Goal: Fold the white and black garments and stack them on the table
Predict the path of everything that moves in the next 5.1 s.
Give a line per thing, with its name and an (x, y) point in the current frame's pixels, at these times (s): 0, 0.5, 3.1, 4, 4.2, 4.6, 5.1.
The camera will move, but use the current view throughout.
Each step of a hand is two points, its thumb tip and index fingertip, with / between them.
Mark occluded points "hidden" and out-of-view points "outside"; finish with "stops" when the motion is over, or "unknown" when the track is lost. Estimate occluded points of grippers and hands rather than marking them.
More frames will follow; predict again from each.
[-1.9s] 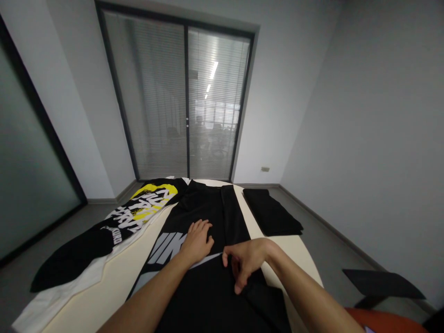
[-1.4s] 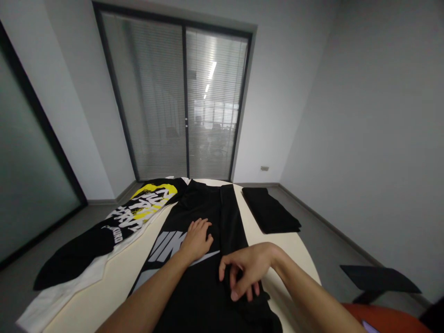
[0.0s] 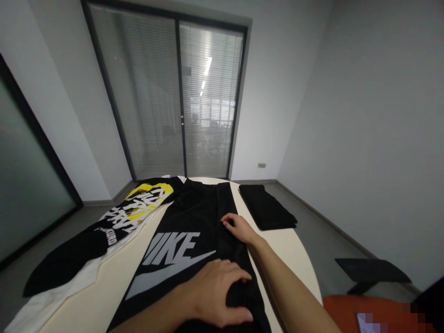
left hand: (248, 320)/(252, 283) outside unknown
right hand: (225, 223)/(221, 222) (225, 227)/(221, 224) (218, 224)/(218, 215) (217, 238)/(222, 217) (216, 243)/(221, 219) (213, 229)/(215, 217) (178, 210)/(185, 205)

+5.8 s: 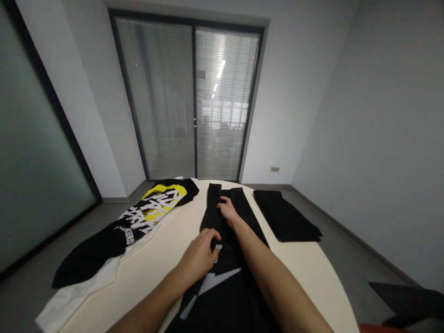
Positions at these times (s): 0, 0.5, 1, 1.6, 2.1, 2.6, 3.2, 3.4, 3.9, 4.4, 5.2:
black Nike T-shirt: (226, 255) (230, 255) (236, 257) (241, 259) (240, 260) (234, 253) (234, 247) (235, 247) (234, 246) (233, 240) (233, 240)
left hand: (215, 250)/(219, 242) (220, 267)/(227, 260) (227, 281)/(235, 284) (240, 293)/(245, 288) (238, 275)/(242, 271) (233, 269)/(233, 249) (231, 277)/(237, 251) (228, 277)/(238, 260) (229, 268)/(232, 255) (231, 287)/(234, 266) (237, 304)/(244, 304)
right hand: (218, 206)/(219, 199) (223, 213)/(219, 202) (238, 219)/(239, 213) (237, 236)/(241, 222) (236, 240)/(238, 225) (235, 238)/(235, 224) (236, 237)/(234, 224) (236, 238)/(230, 230) (238, 251)/(233, 229) (235, 260)/(231, 231) (239, 251)/(244, 255)

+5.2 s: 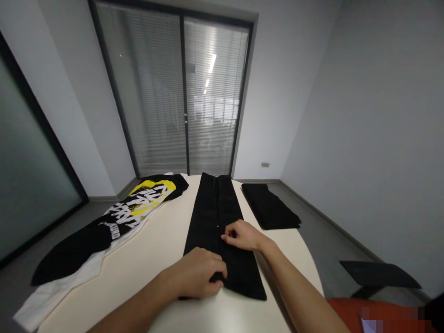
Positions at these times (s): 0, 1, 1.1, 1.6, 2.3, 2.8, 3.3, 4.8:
black Nike T-shirt: (218, 228) (218, 220) (218, 220) (218, 217) (217, 223) (217, 234) (217, 231) (218, 255)
left hand: (218, 283)/(225, 283) (221, 248)/(217, 228) (220, 247)/(217, 227) (205, 240)/(204, 235) (201, 228)/(200, 227) (198, 230)/(199, 233) (197, 241)/(196, 222) (195, 226)/(190, 209)
right hand: (223, 238)/(229, 242) (221, 261)/(219, 255) (221, 261)/(220, 256) (225, 232)/(225, 234) (223, 224)/(219, 221) (222, 234)/(221, 235) (223, 226)/(219, 225) (221, 222)/(217, 220)

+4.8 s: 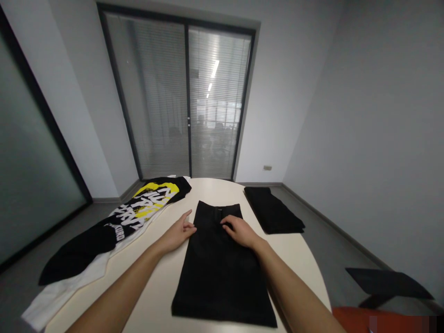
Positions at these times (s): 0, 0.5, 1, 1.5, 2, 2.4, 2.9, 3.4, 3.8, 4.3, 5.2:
black Nike T-shirt: (221, 259) (221, 272) (222, 273) (221, 273) (219, 269) (220, 268) (221, 256) (218, 233) (219, 221) (225, 216) (225, 218)
left hand: (198, 229)/(193, 212) (197, 226)/(199, 211) (197, 228)/(196, 216) (197, 229)/(196, 218) (194, 218)/(192, 211) (191, 219)/(190, 210) (205, 232)/(202, 222) (205, 233)/(208, 225) (195, 227)/(200, 225) (204, 239)/(205, 232) (209, 244)/(205, 240)
right hand: (224, 225)/(220, 223) (224, 222)/(219, 218) (238, 219)/(234, 221) (241, 224)/(240, 219) (235, 216)/(233, 210) (237, 216)/(236, 207) (228, 226)/(231, 212) (225, 225)/(227, 216) (221, 228)/(224, 217) (228, 220)/(232, 215) (227, 223)/(231, 216)

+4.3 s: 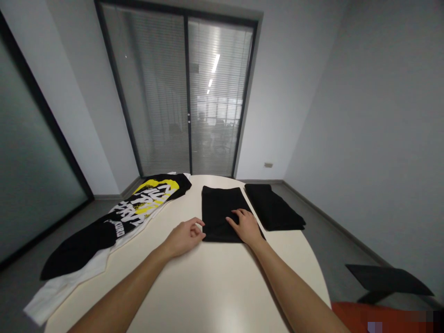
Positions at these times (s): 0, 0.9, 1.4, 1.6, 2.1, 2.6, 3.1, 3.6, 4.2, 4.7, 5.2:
black Nike T-shirt: (225, 213) (224, 214) (222, 221) (220, 240) (220, 263) (219, 269) (217, 268) (214, 247) (216, 249) (218, 240) (217, 231)
left hand: (204, 235)/(204, 228) (209, 240)/(204, 236) (208, 254)/(219, 236) (209, 244)/(211, 245) (208, 241)/(211, 230) (190, 223)/(189, 211) (193, 225)/(190, 219) (191, 207)/(189, 202) (191, 226)/(196, 216) (190, 246)/(201, 228) (189, 246)/(202, 226)
right hand: (228, 217)/(232, 212) (227, 220)/(231, 213) (218, 241)/(223, 223) (222, 239)/(221, 229) (228, 233)/(225, 226) (237, 219)/(238, 217) (233, 224)/(236, 219) (238, 210)/(240, 205) (247, 241)/(248, 233) (248, 245)/(247, 237) (243, 240)/(240, 233)

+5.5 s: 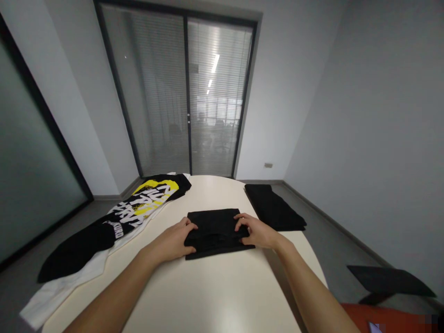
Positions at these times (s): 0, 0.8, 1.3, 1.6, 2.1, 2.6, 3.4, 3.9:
left hand: (192, 250)/(200, 229) (191, 257)/(198, 250) (203, 269)/(205, 263) (205, 240)/(210, 236) (208, 264)/(217, 253) (222, 282)/(232, 250) (220, 252)/(216, 224) (217, 247)/(208, 220)
right hand: (243, 242)/(238, 233) (240, 247)/(245, 242) (224, 258)/(214, 235) (243, 235)/(223, 230) (233, 228)/(229, 219) (226, 232)/(225, 217) (230, 220)/(236, 225) (231, 222)/(235, 223)

